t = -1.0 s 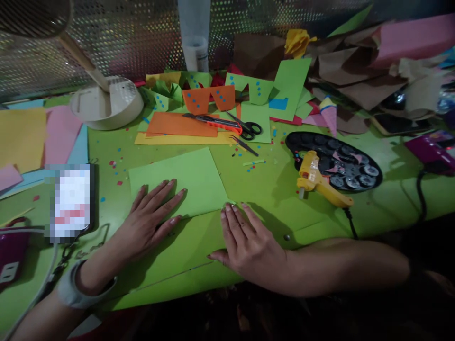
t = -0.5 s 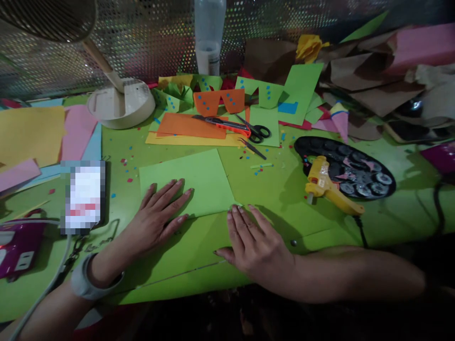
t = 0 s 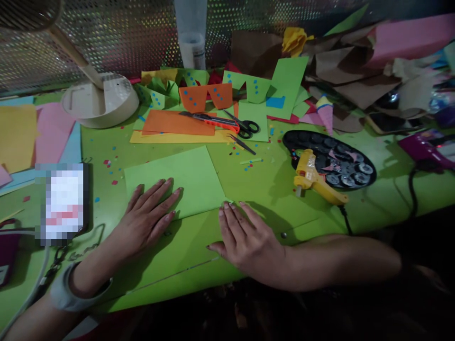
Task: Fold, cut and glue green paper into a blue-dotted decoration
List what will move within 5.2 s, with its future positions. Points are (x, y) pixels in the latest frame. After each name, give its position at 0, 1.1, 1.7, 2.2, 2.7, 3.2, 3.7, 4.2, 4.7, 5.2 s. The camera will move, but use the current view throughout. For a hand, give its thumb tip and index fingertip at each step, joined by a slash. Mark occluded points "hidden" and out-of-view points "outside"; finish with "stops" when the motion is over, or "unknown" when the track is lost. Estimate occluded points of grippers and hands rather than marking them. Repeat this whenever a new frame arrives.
light green paper sheet: (175, 185) (171, 188) (171, 190) (171, 194) (169, 198) (168, 199) (167, 198) (166, 200) (158, 204) (157, 202)
left hand: (169, 214)/(181, 191) (167, 214)/(182, 191) (168, 215)/(181, 192) (161, 221)/(170, 195) (142, 227)/(149, 196) (209, 268)/(201, 209) (172, 271)/(163, 221) (167, 267)/(160, 220) (162, 275)/(158, 220) (158, 264)/(143, 217)
right hand: (208, 245)/(221, 212) (207, 245)/(209, 206) (207, 256)/(215, 206) (212, 261)/(215, 207) (211, 256)/(213, 205) (214, 247)/(214, 205) (160, 269)/(167, 211) (223, 242)/(228, 195) (188, 197)/(199, 179) (185, 191)/(188, 178)

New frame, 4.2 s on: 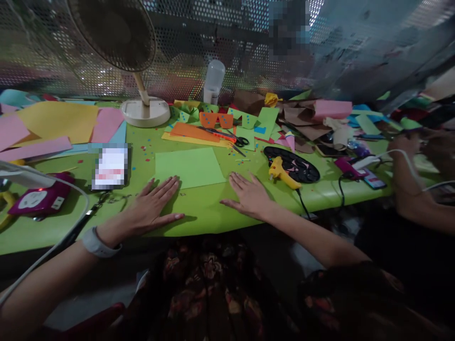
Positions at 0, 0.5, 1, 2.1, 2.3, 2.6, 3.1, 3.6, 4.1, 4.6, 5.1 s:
left hand: (180, 216)/(182, 181) (178, 217)/(178, 184) (176, 208)/(175, 173) (187, 192)/(191, 185) (185, 179)/(181, 183) (187, 173)/(180, 176) (188, 173)/(179, 173) (200, 199)/(209, 175) stops
right hand: (221, 202)/(226, 178) (200, 172)/(208, 164) (197, 171)/(199, 164) (222, 180)/(208, 177) (212, 181)/(208, 176) (209, 171)/(214, 173) (209, 170)/(220, 173) (210, 170)/(219, 172) stops

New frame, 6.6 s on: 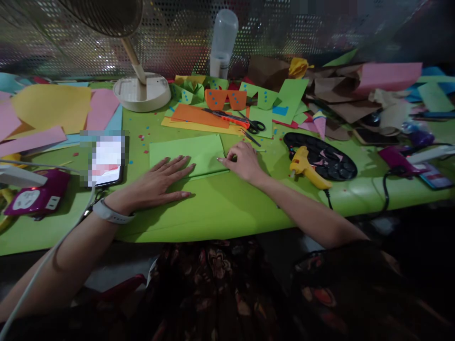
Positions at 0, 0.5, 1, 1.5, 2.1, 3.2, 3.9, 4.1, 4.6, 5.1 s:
right hand: (218, 158)/(228, 163) (220, 159)/(229, 163) (220, 162)/(229, 164) (222, 162)/(231, 165) (222, 163)/(223, 157) (212, 173)/(219, 173) (218, 180)/(228, 174) (233, 174)/(241, 171) (215, 177)/(228, 173) (215, 177)/(229, 174)

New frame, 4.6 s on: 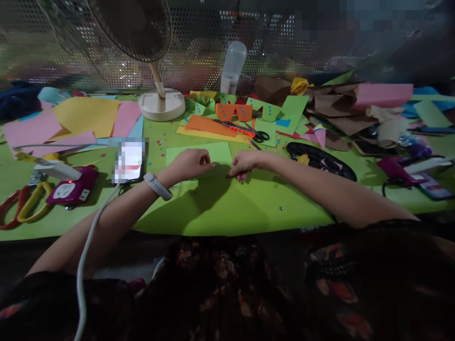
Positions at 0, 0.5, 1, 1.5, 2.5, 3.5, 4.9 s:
orange utility knife: (236, 128) (236, 128) (236, 128) (236, 128) (240, 139) (252, 178) (241, 183)
left hand: (216, 166)/(208, 167) (223, 181)/(207, 182) (191, 182)/(172, 188) (212, 181)/(212, 158) (212, 175)/(212, 163) (215, 190)/(221, 170) (217, 192)/(220, 165)
right hand: (224, 180)/(236, 177) (223, 180)/(237, 178) (224, 181)/(236, 178) (255, 150)/(260, 150) (254, 143)/(251, 139) (259, 184)/(246, 175) (254, 188)/(241, 182)

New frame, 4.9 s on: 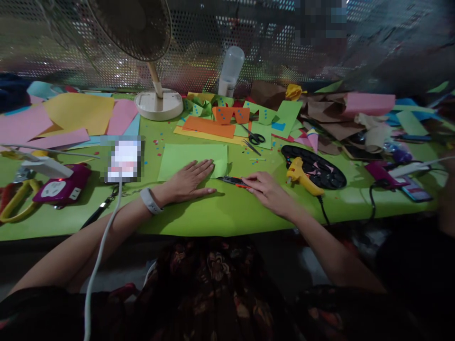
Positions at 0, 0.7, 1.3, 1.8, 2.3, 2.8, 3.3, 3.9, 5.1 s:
orange utility knife: (237, 183) (238, 180) (231, 181) (224, 181) (218, 181) (216, 182) (210, 181) (201, 191) hidden
left hand: (213, 192)/(217, 166) (195, 169)/(207, 162) (193, 170)/(206, 165) (193, 170)/(206, 165) (194, 171)/(206, 165) (190, 169)/(199, 168) (190, 170)/(200, 169) (190, 169)/(199, 168) (195, 164)/(192, 156)
right hand: (250, 188)/(237, 182) (252, 186)/(240, 180) (245, 187)/(233, 181) (237, 186)/(224, 181) (232, 188)/(221, 182) (231, 187)/(221, 181) (226, 187)/(215, 182) (221, 193)/(207, 188) (234, 134)/(229, 137)

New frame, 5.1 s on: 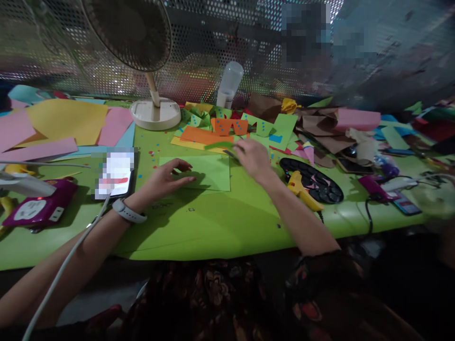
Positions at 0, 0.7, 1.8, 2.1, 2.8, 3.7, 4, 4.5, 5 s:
light green paper strip: (222, 145) (250, 144) stops
left hand: (195, 179)/(191, 170) (196, 185)/(193, 170) (191, 191)/(189, 194) (188, 192)/(185, 194) (195, 211)/(195, 185) (216, 227)/(211, 186) stops
right hand: (235, 148)/(229, 150) (219, 174)/(219, 168) (209, 193)/(211, 193) (210, 191)/(212, 191) (210, 190)/(211, 191) (209, 190)/(212, 191) (221, 188)/(224, 189) (229, 181)/(226, 175) (203, 215)/(208, 187)

